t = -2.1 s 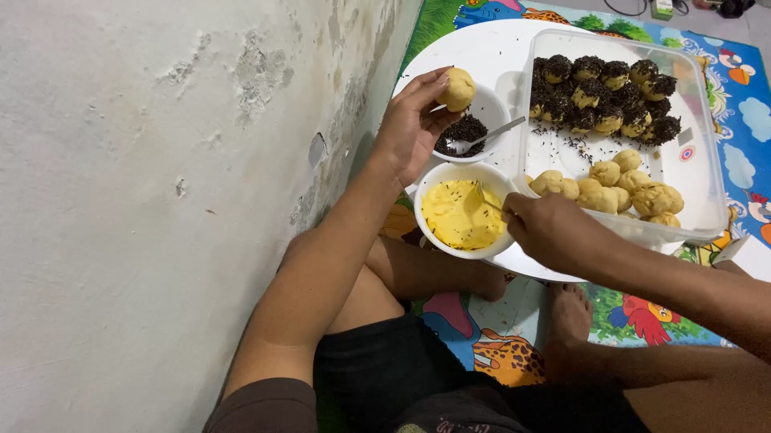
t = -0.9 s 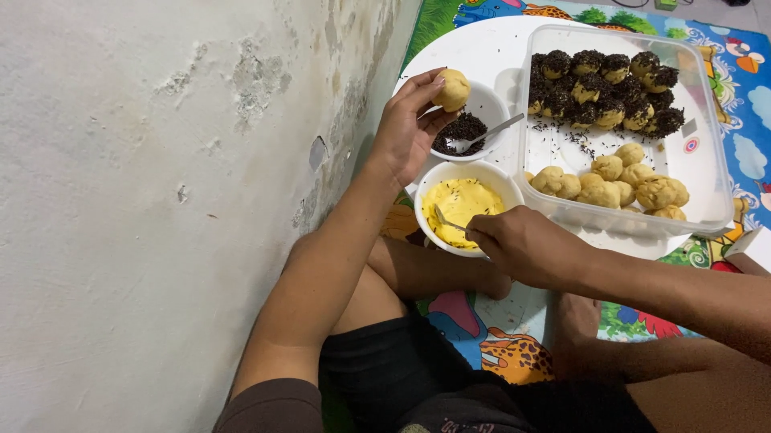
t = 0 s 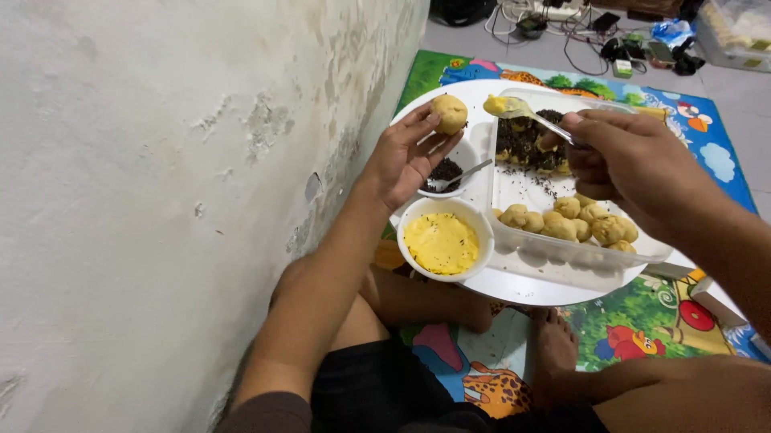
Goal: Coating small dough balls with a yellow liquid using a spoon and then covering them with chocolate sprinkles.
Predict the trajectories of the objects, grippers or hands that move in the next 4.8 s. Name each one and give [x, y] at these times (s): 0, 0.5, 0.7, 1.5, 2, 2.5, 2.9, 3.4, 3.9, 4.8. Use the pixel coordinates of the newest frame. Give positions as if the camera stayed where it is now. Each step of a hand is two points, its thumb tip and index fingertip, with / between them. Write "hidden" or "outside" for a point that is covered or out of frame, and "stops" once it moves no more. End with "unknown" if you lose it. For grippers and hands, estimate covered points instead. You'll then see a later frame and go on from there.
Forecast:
yellow dough ball: [448, 114] [445, 155] [440, 157] [438, 161] [440, 159] [431, 152] [441, 157] [440, 155] [435, 157] [426, 155]
metal spoon: [537, 118] [520, 140] [507, 147] [477, 164] [481, 157] [474, 176] [485, 153] [486, 156] [476, 162] [484, 167]
left hand: [433, 120]/[444, 103] [432, 166]/[438, 141] [431, 171]/[430, 140] [413, 163]/[429, 149] [414, 166]/[431, 149] [405, 164]/[425, 151] [423, 174]/[429, 144] [428, 178]/[420, 144] [409, 164]/[412, 152] [403, 164]/[411, 149]
right hand: [574, 117]/[543, 149] [542, 144]/[528, 158] [525, 146]/[515, 167] [497, 168]/[500, 165] [500, 161]/[503, 163] [493, 180]/[495, 172] [503, 157]/[498, 165] [506, 158]/[501, 164] [495, 166]/[495, 160] [500, 172]/[503, 164]

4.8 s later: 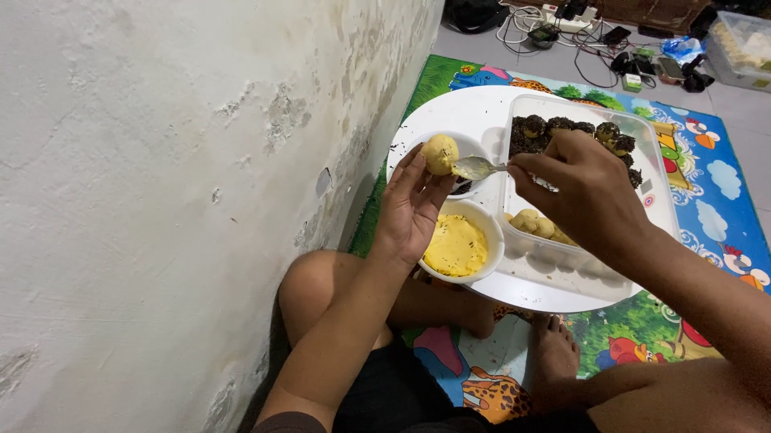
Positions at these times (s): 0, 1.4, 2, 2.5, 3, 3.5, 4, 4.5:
yellow dough ball: [440, 154] [461, 163] [451, 157] [468, 167] [470, 166] [450, 154] [466, 166] [464, 159]
metal spoon: [500, 168] [508, 137] [497, 161] [509, 158] [522, 142] [493, 170] [498, 153] [519, 140]
left hand: [417, 162]/[425, 148] [437, 171]/[450, 153] [435, 170]/[439, 146] [447, 174]/[458, 155] [448, 178]/[460, 154] [439, 172]/[433, 150] [459, 188]/[447, 154] [445, 178]/[448, 150]
right hand: [516, 174]/[520, 165] [522, 141]/[519, 140] [522, 164]/[519, 161] [528, 159]/[532, 154] [542, 140]/[537, 153] [511, 173]/[513, 164] [516, 156]/[515, 144] [547, 143]/[548, 134]

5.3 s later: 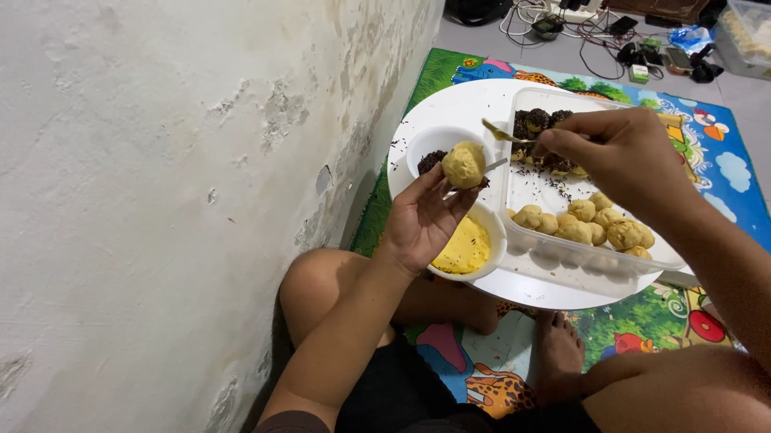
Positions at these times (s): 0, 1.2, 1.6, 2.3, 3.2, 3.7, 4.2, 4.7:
yellow dough ball: [464, 165] [457, 162] [452, 158] [456, 153] [452, 150] [442, 145] [445, 143] [468, 155]
metal spoon: [524, 141] [517, 159] [501, 158] [490, 153] [495, 151] [508, 151] [500, 152] [507, 148]
left hand: [433, 171]/[458, 165] [427, 168]/[449, 158] [423, 167]/[444, 154] [428, 165]/[443, 148] [429, 164]/[431, 141] [421, 162]/[421, 142] [420, 161]/[429, 141] [438, 171]/[451, 147]
right hand: [548, 141]/[542, 146] [542, 157]/[534, 166] [517, 158]/[509, 172] [506, 155]/[493, 163] [514, 150]/[508, 167] [530, 148]/[523, 155] [515, 158]/[508, 161] [529, 149]/[519, 163]

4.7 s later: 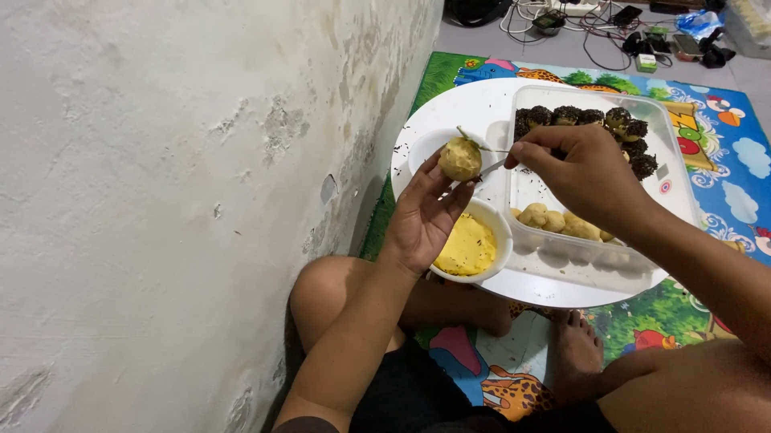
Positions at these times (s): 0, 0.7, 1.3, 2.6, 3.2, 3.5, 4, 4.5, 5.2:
yellow dough ball: [460, 159] [446, 153] [441, 152] [444, 150] [432, 146] [443, 152] [436, 148] [433, 149] [463, 166]
metal spoon: [498, 150] [491, 154] [482, 153] [501, 140] [497, 153] [491, 142] [491, 149] stops
left hand: [432, 176]/[445, 152] [426, 173]/[434, 149] [423, 171]/[423, 148] [420, 174]/[421, 146] [414, 168]/[420, 150] [421, 167]/[427, 147] [420, 169]/[414, 144] [422, 173]/[411, 144] [444, 180]/[447, 150]
right hand: [519, 150]/[510, 165] [503, 157]/[495, 170] [504, 153]/[492, 158] [520, 144]/[515, 145] [517, 149]/[514, 149] [513, 141]/[503, 145] [513, 148]/[503, 155] [506, 162]/[505, 157] [514, 148]/[524, 155]

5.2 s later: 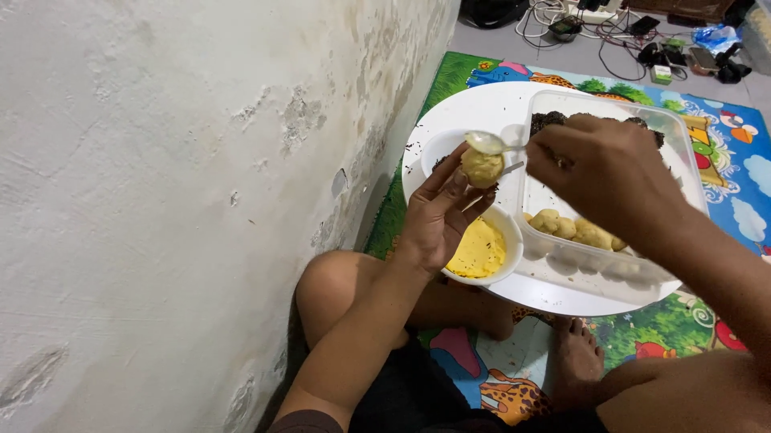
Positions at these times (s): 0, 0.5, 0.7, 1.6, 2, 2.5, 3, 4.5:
yellow dough ball: [482, 166] [483, 171] [484, 172] [487, 175] [483, 171] [471, 164] [458, 155] [465, 153]
metal spoon: [514, 149] [529, 153] [541, 142] [520, 174] [529, 150] [526, 151] [505, 160] [520, 157]
left hand: [462, 180]/[466, 149] [453, 173]/[474, 164] [454, 174]/[475, 170] [463, 177]/[469, 164] [463, 179]/[460, 161] [452, 175]/[452, 161] [445, 174]/[436, 158] [441, 169]/[453, 154]
right hand: [537, 150]/[546, 157] [554, 153]/[547, 148] [570, 140]/[563, 141] [541, 178]/[555, 176] [550, 152]/[566, 164] [550, 150]/[558, 151] [523, 168]/[526, 164] [543, 160]/[540, 155]

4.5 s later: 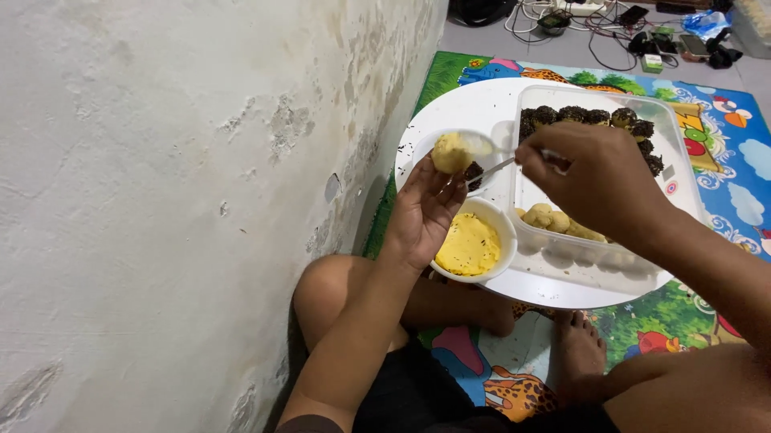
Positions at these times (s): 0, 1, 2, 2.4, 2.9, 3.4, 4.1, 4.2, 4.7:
yellow dough ball: [452, 153] [454, 157] [467, 159] [451, 153] [461, 157] [452, 155] [453, 151] [454, 157] [441, 148]
metal spoon: [504, 154] [496, 153] [508, 149] [484, 173] [481, 173] [489, 154] [477, 169] [488, 147] [483, 175]
left hand: [429, 169]/[441, 155] [427, 169]/[447, 160] [445, 175]/[448, 149] [445, 178]/[429, 143] [461, 187]/[445, 150] [438, 173]/[439, 149] [454, 183]/[430, 146] [458, 187]/[434, 145] [420, 169]/[416, 153]
right hand: [526, 157]/[523, 152] [513, 159]/[514, 156] [528, 148]/[529, 149] [504, 176]/[511, 173] [498, 174]/[509, 173] [508, 161]/[506, 155] [498, 173]/[497, 170] [508, 155]/[507, 153] [505, 182]/[504, 177]

